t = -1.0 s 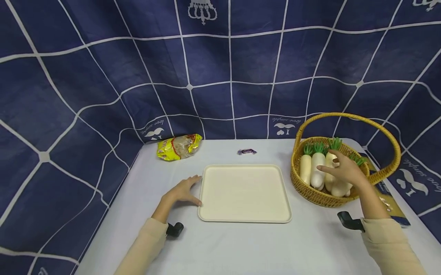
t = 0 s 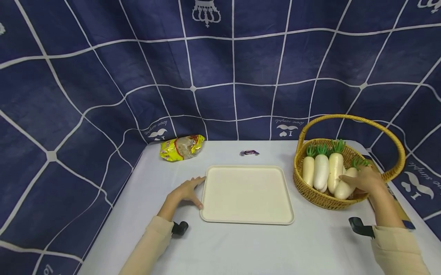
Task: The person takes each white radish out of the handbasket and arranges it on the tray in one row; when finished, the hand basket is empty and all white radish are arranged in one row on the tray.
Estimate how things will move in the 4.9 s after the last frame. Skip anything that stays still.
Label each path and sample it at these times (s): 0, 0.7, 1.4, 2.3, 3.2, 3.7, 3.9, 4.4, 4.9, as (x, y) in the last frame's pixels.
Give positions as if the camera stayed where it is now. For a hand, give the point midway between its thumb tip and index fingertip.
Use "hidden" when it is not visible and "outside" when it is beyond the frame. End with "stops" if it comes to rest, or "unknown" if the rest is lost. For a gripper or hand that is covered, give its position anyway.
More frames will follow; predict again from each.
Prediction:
white radish with green leaves: (344, 181) (341, 176) (322, 179) (288, 180) (263, 181) (247, 183) (242, 183) (231, 185) (223, 189)

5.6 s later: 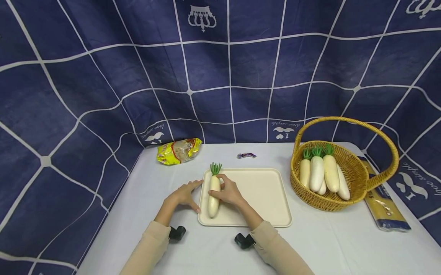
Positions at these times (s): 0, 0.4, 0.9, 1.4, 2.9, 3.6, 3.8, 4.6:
right hand: (210, 186) (208, 186) (210, 186) (225, 183) (321, 157) (330, 161) stops

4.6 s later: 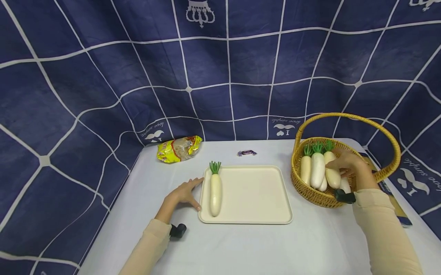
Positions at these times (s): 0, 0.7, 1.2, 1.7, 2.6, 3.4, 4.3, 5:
white radish with green leaves: (332, 170) (334, 166) (330, 166) (323, 170) (307, 178) (290, 183) (273, 185) (259, 187)
right hand: (331, 159) (336, 155) (333, 153) (327, 157) (309, 165) (291, 169) (272, 173) (256, 175)

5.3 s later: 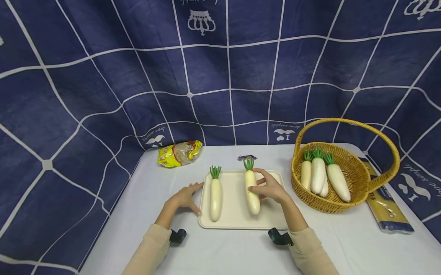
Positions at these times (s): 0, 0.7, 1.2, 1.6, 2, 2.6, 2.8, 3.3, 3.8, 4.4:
white radish with green leaves: (252, 192) (240, 196) (235, 198) (232, 199) (228, 199) stops
right hand: (249, 181) (237, 186) (232, 188) (229, 189) (230, 189) (237, 189) (245, 185) (278, 169) (309, 158) (314, 158)

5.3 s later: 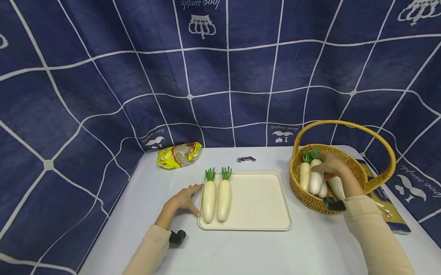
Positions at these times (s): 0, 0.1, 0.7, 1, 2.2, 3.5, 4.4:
white radish with green leaves: (316, 176) (316, 176) (319, 172) (319, 169) (300, 181) (276, 186) (256, 189)
right hand: (316, 165) (316, 163) (321, 158) (323, 155) (302, 167) (276, 172) (255, 176)

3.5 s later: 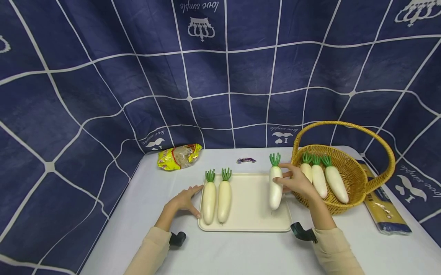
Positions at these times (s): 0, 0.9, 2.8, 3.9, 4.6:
white radish with green leaves: (276, 187) (256, 190) (236, 200) stops
right hand: (276, 173) (255, 177) (234, 189) (254, 182) (295, 159)

